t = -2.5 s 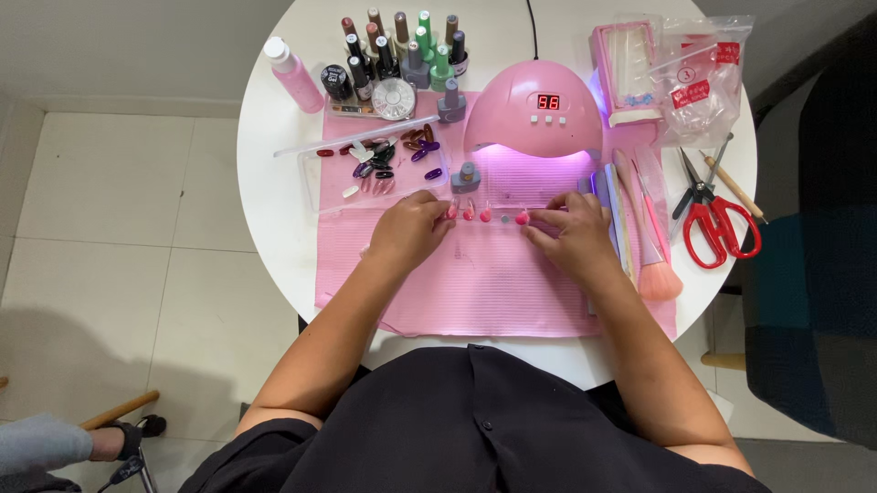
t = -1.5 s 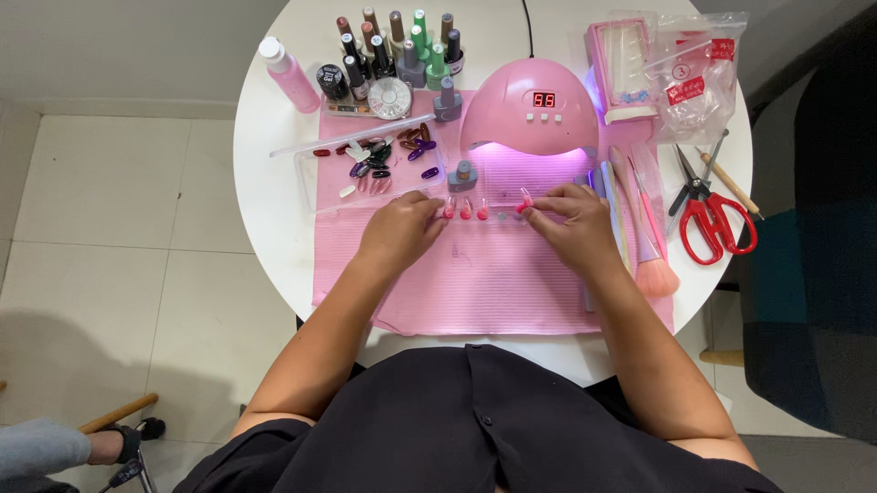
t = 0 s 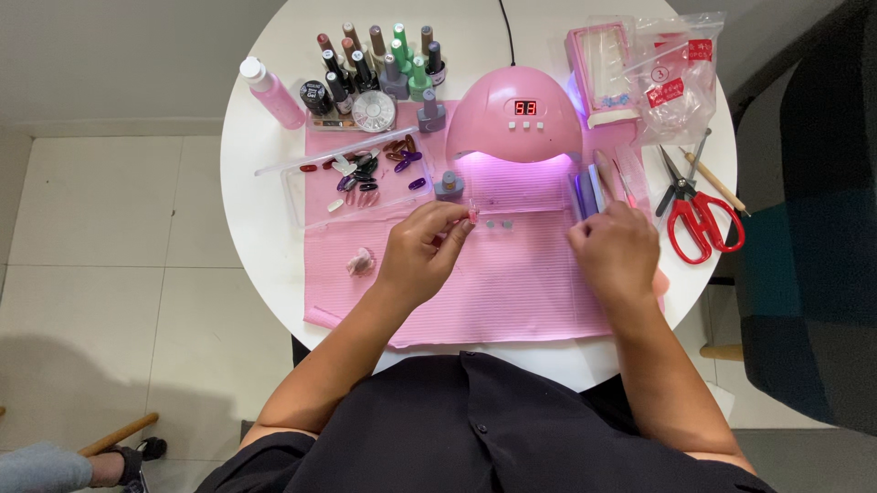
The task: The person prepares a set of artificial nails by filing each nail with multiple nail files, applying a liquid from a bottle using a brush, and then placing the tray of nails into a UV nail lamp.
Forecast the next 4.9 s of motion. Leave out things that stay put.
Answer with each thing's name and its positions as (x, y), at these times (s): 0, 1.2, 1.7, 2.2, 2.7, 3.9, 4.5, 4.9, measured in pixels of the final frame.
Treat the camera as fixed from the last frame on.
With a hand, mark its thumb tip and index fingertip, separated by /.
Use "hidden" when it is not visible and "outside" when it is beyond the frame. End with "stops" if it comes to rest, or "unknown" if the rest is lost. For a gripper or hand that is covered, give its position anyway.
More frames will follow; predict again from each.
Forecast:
artificial nail on pink stand: (473, 214) (478, 216) (479, 219) (478, 223) (471, 237) (468, 244) (475, 236) (474, 237)
grey nail file: (598, 192) (490, 233) (499, 231) (507, 224) (522, 207) (516, 210) (499, 234) (500, 230)
left hand: (470, 220)/(475, 214) (464, 228)/(475, 229) (462, 234)/(473, 227) (462, 233)/(473, 227) (467, 230)/(477, 228) (462, 235)/(471, 237) (467, 237)/(476, 239) (471, 237)/(481, 239)
right hand: (579, 225)/(586, 231) (492, 236)/(477, 241) (482, 236)/(472, 244) (482, 230)/(484, 237) (503, 218)/(498, 221) (500, 223)/(491, 225) (486, 241)/(483, 248) (484, 243)/(472, 257)

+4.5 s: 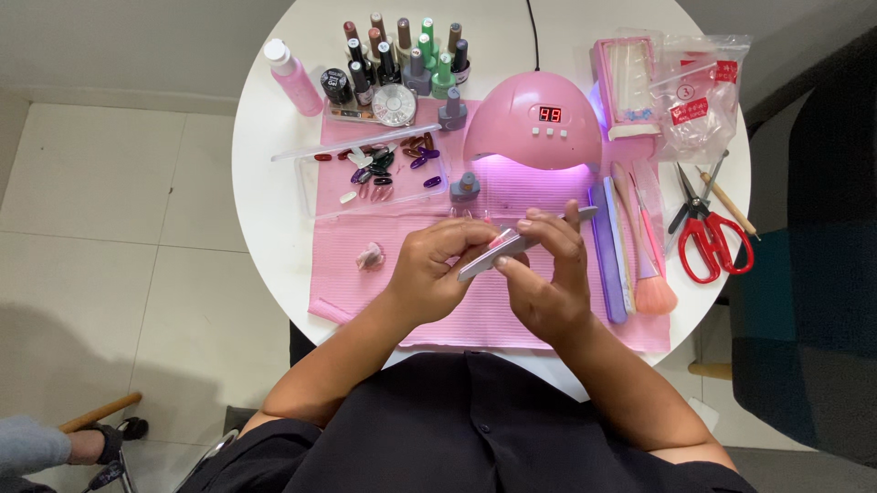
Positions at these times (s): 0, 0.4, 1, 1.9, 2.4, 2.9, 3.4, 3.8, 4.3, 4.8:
grey nail file: (528, 240) (530, 236) (563, 209) (531, 244) (549, 222) (562, 219) (549, 233) (540, 242) (559, 226) (569, 223)
right hand: (510, 245)/(507, 252) (508, 247)/(496, 260) (549, 215)/(533, 217) (504, 250)/(494, 258) (530, 229)/(521, 234) (548, 225)/(530, 225) (532, 240)/(516, 245) (511, 246)/(501, 254) (532, 229)/(517, 234) (551, 228)/(534, 228)

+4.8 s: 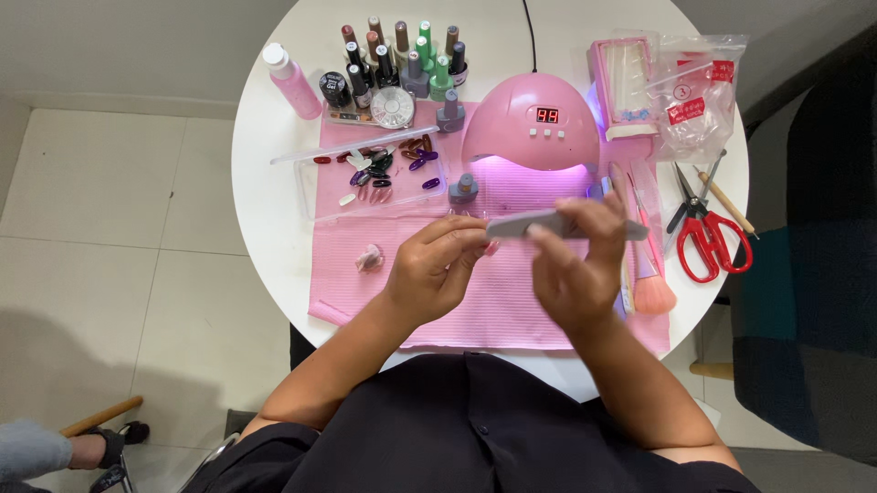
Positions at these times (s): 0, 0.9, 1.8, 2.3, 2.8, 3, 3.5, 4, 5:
grey nail file: (565, 225) (517, 254) (537, 231) (564, 225) (557, 218) (532, 241) (548, 216) (566, 214) (578, 204)
right hand: (548, 230)/(531, 230) (503, 263)/(503, 254) (527, 234)/(517, 230) (549, 234)/(553, 225) (529, 228)/(516, 229) (500, 260)/(487, 270) (520, 233)/(511, 244) (528, 240)/(512, 249) (542, 221)/(520, 229)

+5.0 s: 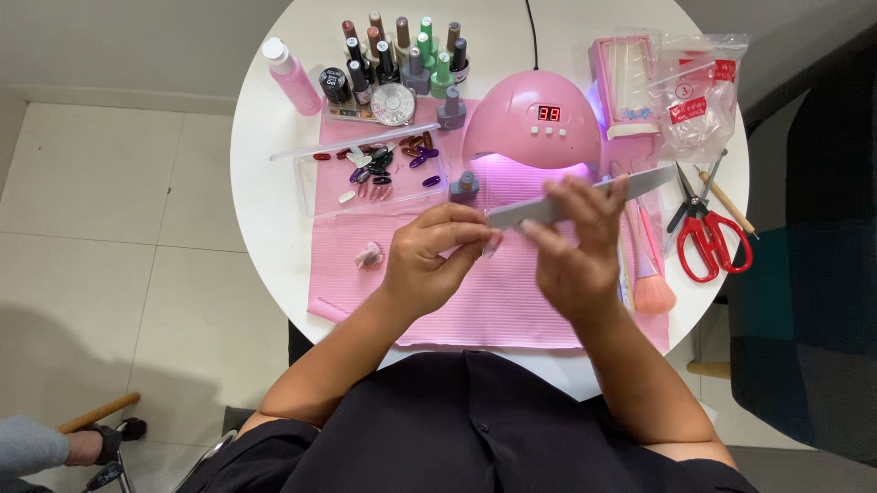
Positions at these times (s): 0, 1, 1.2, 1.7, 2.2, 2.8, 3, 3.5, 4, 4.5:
grey nail file: (580, 203) (540, 237) (579, 204) (565, 207) (552, 228) (545, 229) (553, 234) (564, 219) (542, 233) (553, 232)
right hand: (544, 220)/(521, 227) (496, 269)/(475, 284) (542, 220)/(522, 226) (553, 218)/(548, 214) (526, 245)/(516, 257) (514, 244)/(501, 253) (510, 251)/(500, 260) (576, 222)/(567, 208) (524, 235)/(528, 217) (536, 237)/(543, 213)

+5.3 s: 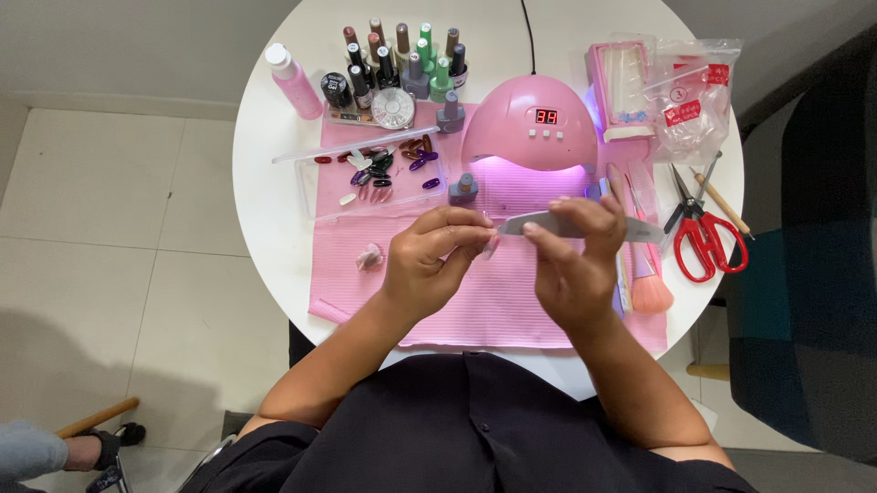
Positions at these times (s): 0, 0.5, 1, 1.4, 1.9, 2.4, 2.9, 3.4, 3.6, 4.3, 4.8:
grey nail file: (578, 227) (579, 231) (568, 247) (567, 249) (544, 241) (541, 246) (565, 218) (547, 244) (586, 220) (550, 226) (565, 210)
left hand: (488, 239)/(495, 240) (485, 236)/(491, 237) (484, 235)/(491, 236) (487, 234)/(492, 236) (494, 240)/(500, 239) (495, 242)/(501, 241) (491, 235)/(499, 244) (497, 243)/(501, 234) (491, 242)/(494, 234) (505, 258)/(507, 246) (499, 254)/(500, 246)
right hand: (535, 230)/(524, 230) (538, 230)/(527, 231) (515, 253)/(497, 257) (515, 256)/(496, 261) (525, 244)/(518, 245) (506, 255)/(497, 263) (553, 222)/(547, 215) (497, 250)/(489, 255) (545, 219)/(534, 218) (519, 245)/(502, 252) (538, 225)/(525, 230)

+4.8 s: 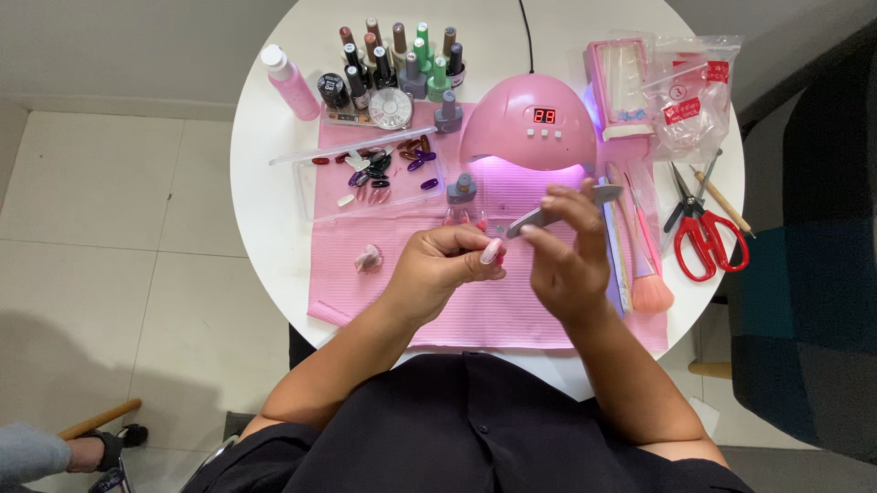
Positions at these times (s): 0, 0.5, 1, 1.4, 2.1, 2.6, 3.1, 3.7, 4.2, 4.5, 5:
artificial nail on pink stand: (492, 252) (493, 249) (491, 252) (492, 252) (491, 252) (495, 252) (501, 252) (501, 245) (499, 237) (499, 237) (507, 238)
grey nail file: (562, 210) (540, 230) (561, 214) (555, 228) (550, 231) (572, 213) (587, 217) (625, 201) (621, 202) (621, 202) hidden
purple nail buffer: (611, 267) (611, 267) (611, 267) (611, 267) (611, 267) (611, 267) (611, 267) (611, 267) (611, 267) (621, 222) hidden
right hand: (535, 225)/(522, 230) (507, 256)/(490, 266) (527, 237)/(510, 241) (511, 255)/(494, 266) (509, 257)/(501, 265) (537, 227)/(519, 229) (553, 215)/(534, 220) (619, 205)/(631, 196) (586, 238)/(609, 228) (588, 237)/(607, 232) (603, 237)/(632, 215)

